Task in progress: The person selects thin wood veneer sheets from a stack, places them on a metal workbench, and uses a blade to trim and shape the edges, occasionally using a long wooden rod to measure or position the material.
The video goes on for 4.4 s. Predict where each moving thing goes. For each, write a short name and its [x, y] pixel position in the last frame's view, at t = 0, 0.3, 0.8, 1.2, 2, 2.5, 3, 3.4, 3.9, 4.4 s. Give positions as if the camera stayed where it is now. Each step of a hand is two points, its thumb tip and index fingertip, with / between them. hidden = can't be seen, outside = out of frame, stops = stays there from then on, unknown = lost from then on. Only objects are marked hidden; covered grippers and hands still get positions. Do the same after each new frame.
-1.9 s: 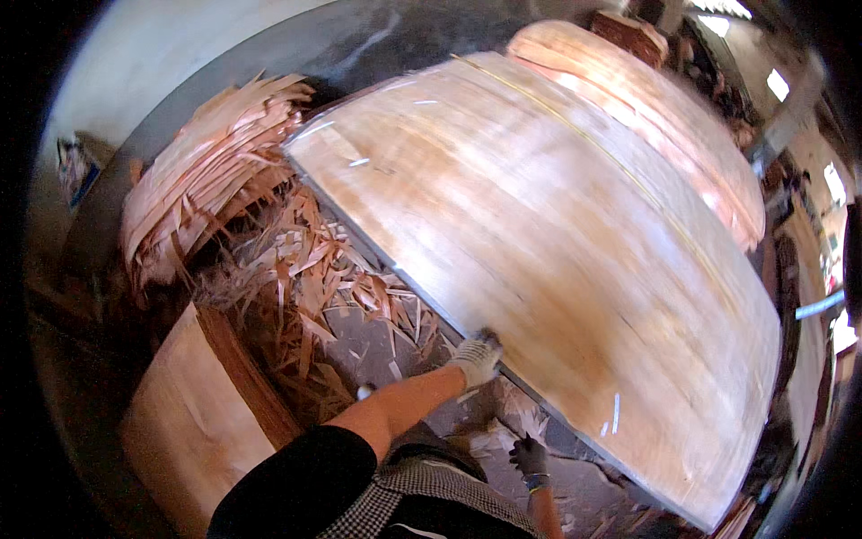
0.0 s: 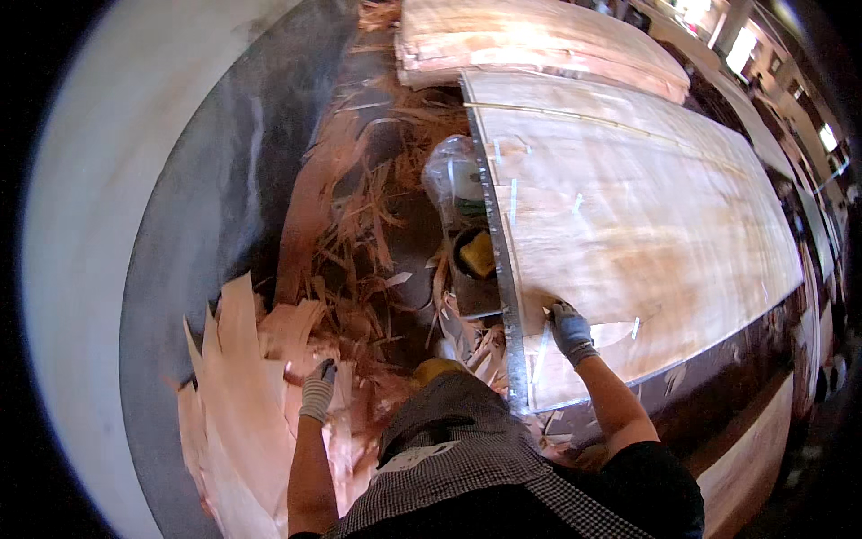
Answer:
long thin bamboo rod: [620, 125] [620, 125] [620, 125] [628, 159] [550, 168] [439, 68] [525, 108] [440, 207] [480, 233] [517, 402]
large veneer sheet with tape patches: [633, 222] [633, 222] [633, 222] [633, 222] [633, 222] [596, 138] [570, 61] [592, 83] [612, 156] [662, 242]
small dark trimming blade: [548, 313] [550, 315] hidden hidden hidden hidden hidden hidden [422, 146] [446, 342]
left hand: [332, 368]/[332, 363] [327, 298]/[325, 294] [421, 171]/[426, 165] [474, 134]/[471, 138] [488, 105]/[499, 101] [468, 88]/[468, 81] [515, 68]/[518, 77] [468, 49]/[476, 58] [472, 107]/[473, 113] [525, 190]/[522, 197]
right hand: [551, 316]/[552, 309] [552, 316]/[554, 317] [515, 272]/[518, 275] [442, 259]/[453, 260] [408, 205]/[420, 209] [363, 206]/[372, 209] [380, 195]/[384, 199] [392, 177]/[393, 186] [462, 142]/[456, 146] [512, 350]/[507, 348]

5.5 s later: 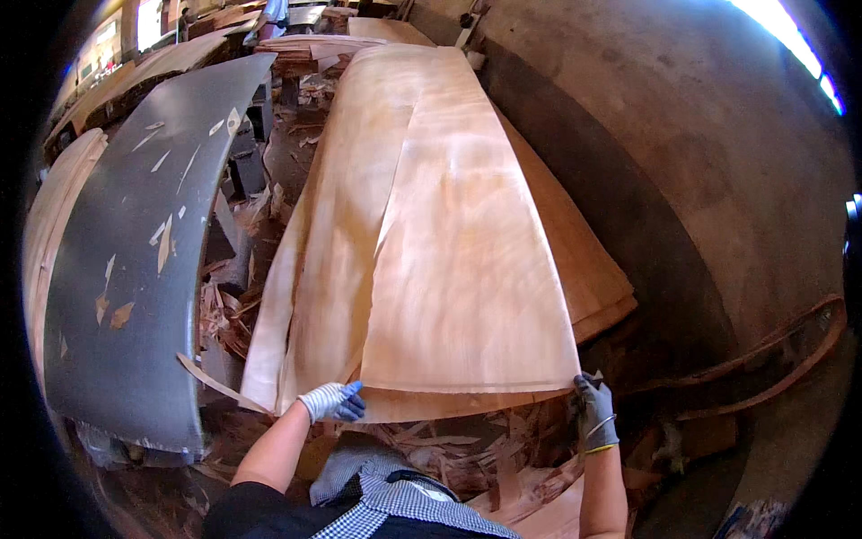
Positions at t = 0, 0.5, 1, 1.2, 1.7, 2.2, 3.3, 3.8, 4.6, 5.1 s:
large veneer sheet with tape patches: [418, 229] [491, 200] [503, 200] [510, 203] [503, 219] [501, 246] [507, 279] [518, 273] [525, 231] [547, 248]
left hand: [358, 384]/[362, 408] [396, 390]/[412, 389] [446, 374]/[447, 376] [440, 377]/[444, 378] [431, 385]/[421, 390] [440, 385]/[435, 383] [434, 385]/[432, 384] [442, 383]/[444, 385] [506, 344]/[484, 342] [508, 347]/[483, 341]
right hand: [578, 377]/[576, 374] [648, 302]/[649, 297] [621, 293]/[623, 290] [605, 302]/[606, 299] [596, 319]/[598, 314] [597, 309]/[598, 306] [595, 323]/[593, 318] [597, 330]/[596, 320] [576, 328]/[576, 328] [619, 349]/[621, 349]

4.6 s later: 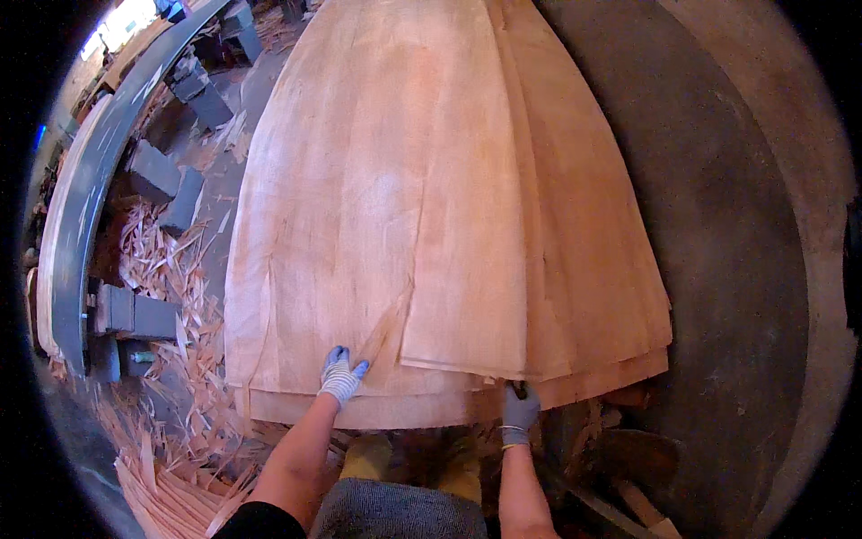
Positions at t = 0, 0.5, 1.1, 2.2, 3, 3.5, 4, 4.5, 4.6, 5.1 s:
long thin bamboo rod: hidden [606, 395] [594, 256] [592, 265] [584, 240] [561, 250] [561, 250] [550, 277] [538, 283] [562, 171]
large veneer sheet with tape patches: [404, 182] [465, 223] [466, 239] [489, 246] [471, 256] stops
left hand: [367, 367]/[343, 350] [370, 372]/[336, 349] [387, 413]/[380, 402] [485, 413]/[489, 394] [430, 490]/[423, 485] [481, 332]/[495, 312] [481, 346]/[492, 324] [444, 364]/[453, 340] [419, 397]/[429, 373] [275, 384]/[261, 370]
right hand: [511, 385]/[518, 383] [594, 434]/[602, 432] [581, 415]/[587, 409] [565, 434]/[572, 433] [562, 441]/[565, 441] [501, 359]/[515, 351] [487, 370]/[489, 376] [538, 422]/[548, 411] [530, 419]/[539, 411] [569, 415]/[571, 420]

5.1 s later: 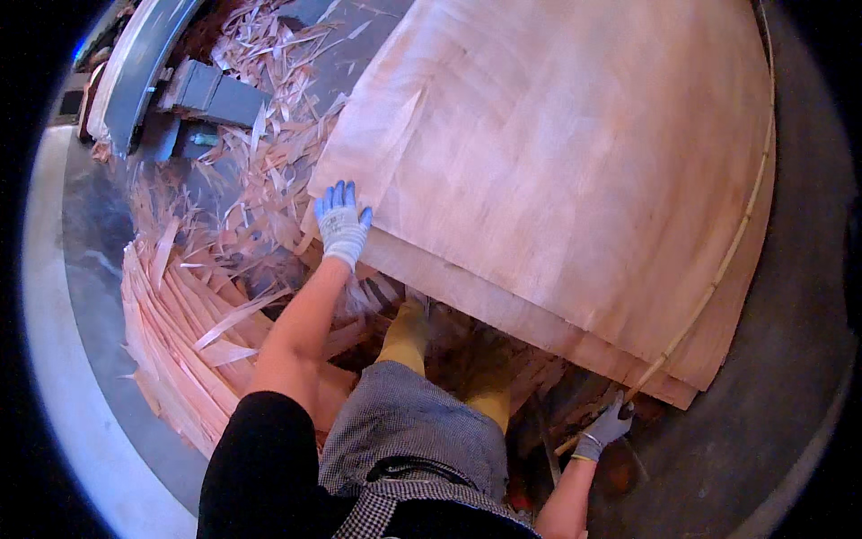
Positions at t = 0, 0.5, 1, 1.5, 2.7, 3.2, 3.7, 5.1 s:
long thin bamboo rod: [754, 195] [687, 125] [654, 146] [653, 167] [579, 169] [563, 136] [563, 136] [606, 104]
narrow veneer scrap strip: [306, 241] [280, 278] [221, 283] [221, 283] hidden hidden hidden hidden
left hand: [364, 212]/[355, 191] [285, 310]/[286, 298] [385, 197]/[379, 190] [287, 338]/[285, 330] [308, 336]/[313, 328] [291, 303]/[296, 297] [319, 271]/[327, 264] [368, 204]/[377, 188]
right hand: [621, 392]/[618, 397] [558, 391]/[554, 397] [531, 395]/[526, 402] [515, 398]/[510, 408] [505, 348]/[512, 341] [484, 288]/[486, 289] [469, 293]/[468, 295] [524, 224]/[528, 227]

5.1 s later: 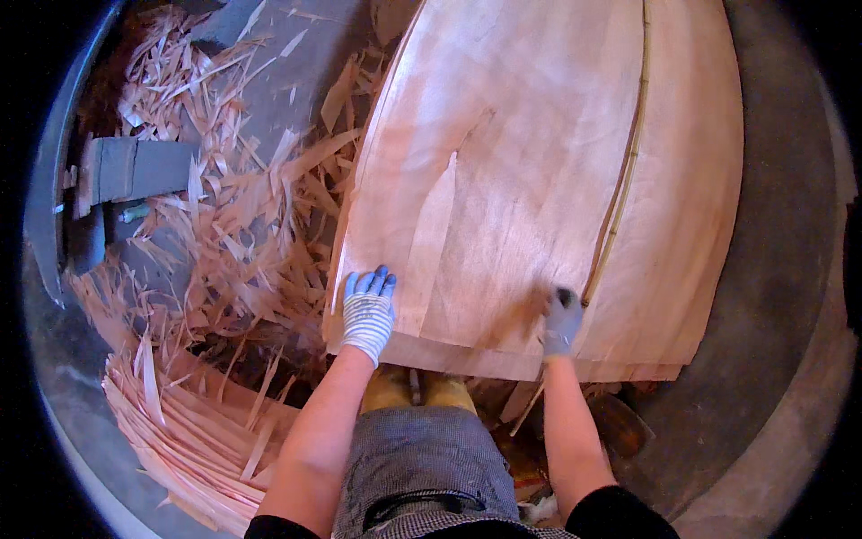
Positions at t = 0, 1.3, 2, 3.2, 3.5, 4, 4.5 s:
long thin bamboo rod: [632, 162] outside hidden hidden hidden hidden hidden
small dark trimming blade: hidden hidden hidden hidden [40, 286] hidden [40, 217]
left hand: [387, 300]/[392, 279] [262, 410]/[262, 393] [150, 401]/[143, 400] unknown
right hand: [553, 291]/[555, 290] [483, 347]/[493, 364] [94, 211]/[96, 212] unknown

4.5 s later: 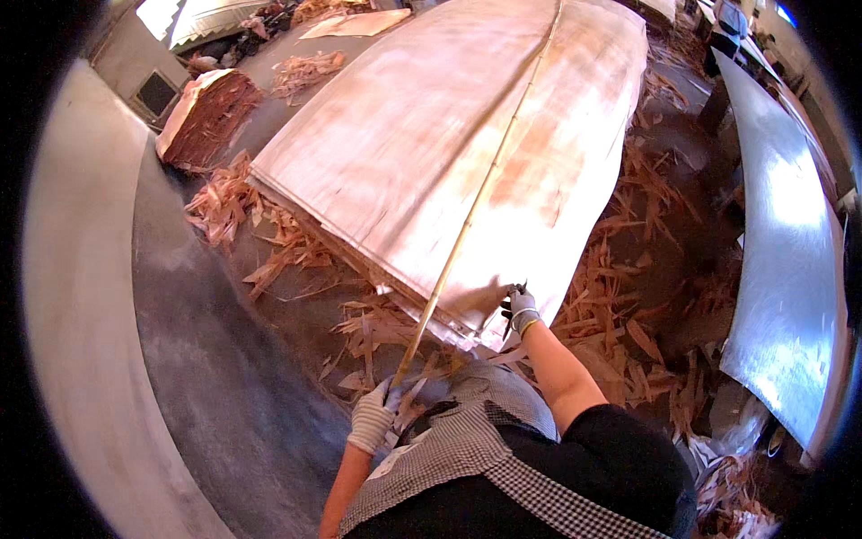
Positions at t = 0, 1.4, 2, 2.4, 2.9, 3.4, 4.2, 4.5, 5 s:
long thin bamboo rod: [488, 178] hidden [352, 254] [398, 286] hidden hidden hidden hidden hidden
large veneer sheet with split edge: [478, 155] [457, 149] [409, 118] [404, 124] [408, 131] [491, 168] [761, 251] [796, 283] [792, 273]
small dark trimming blade: [509, 321] hidden [349, 254] [392, 287] [439, 376] [496, 487] hidden hidden hidden
left hand: [397, 390]/[388, 380] [331, 170]/[332, 177] [317, 195]/[330, 218] [284, 182]/[306, 180] [285, 216]/[301, 216] [324, 251]/[333, 246] [640, 324]/[627, 331] [752, 391]/[752, 382] [751, 385]/[746, 385]
right hand: [509, 288]/[507, 288] [368, 281]/[371, 277] [370, 198]/[373, 215] [415, 241]/[413, 253] [471, 331]/[476, 341] [541, 461]/[538, 465] [740, 495]/[735, 500] [762, 487]/[757, 493] [791, 432]/[788, 437]

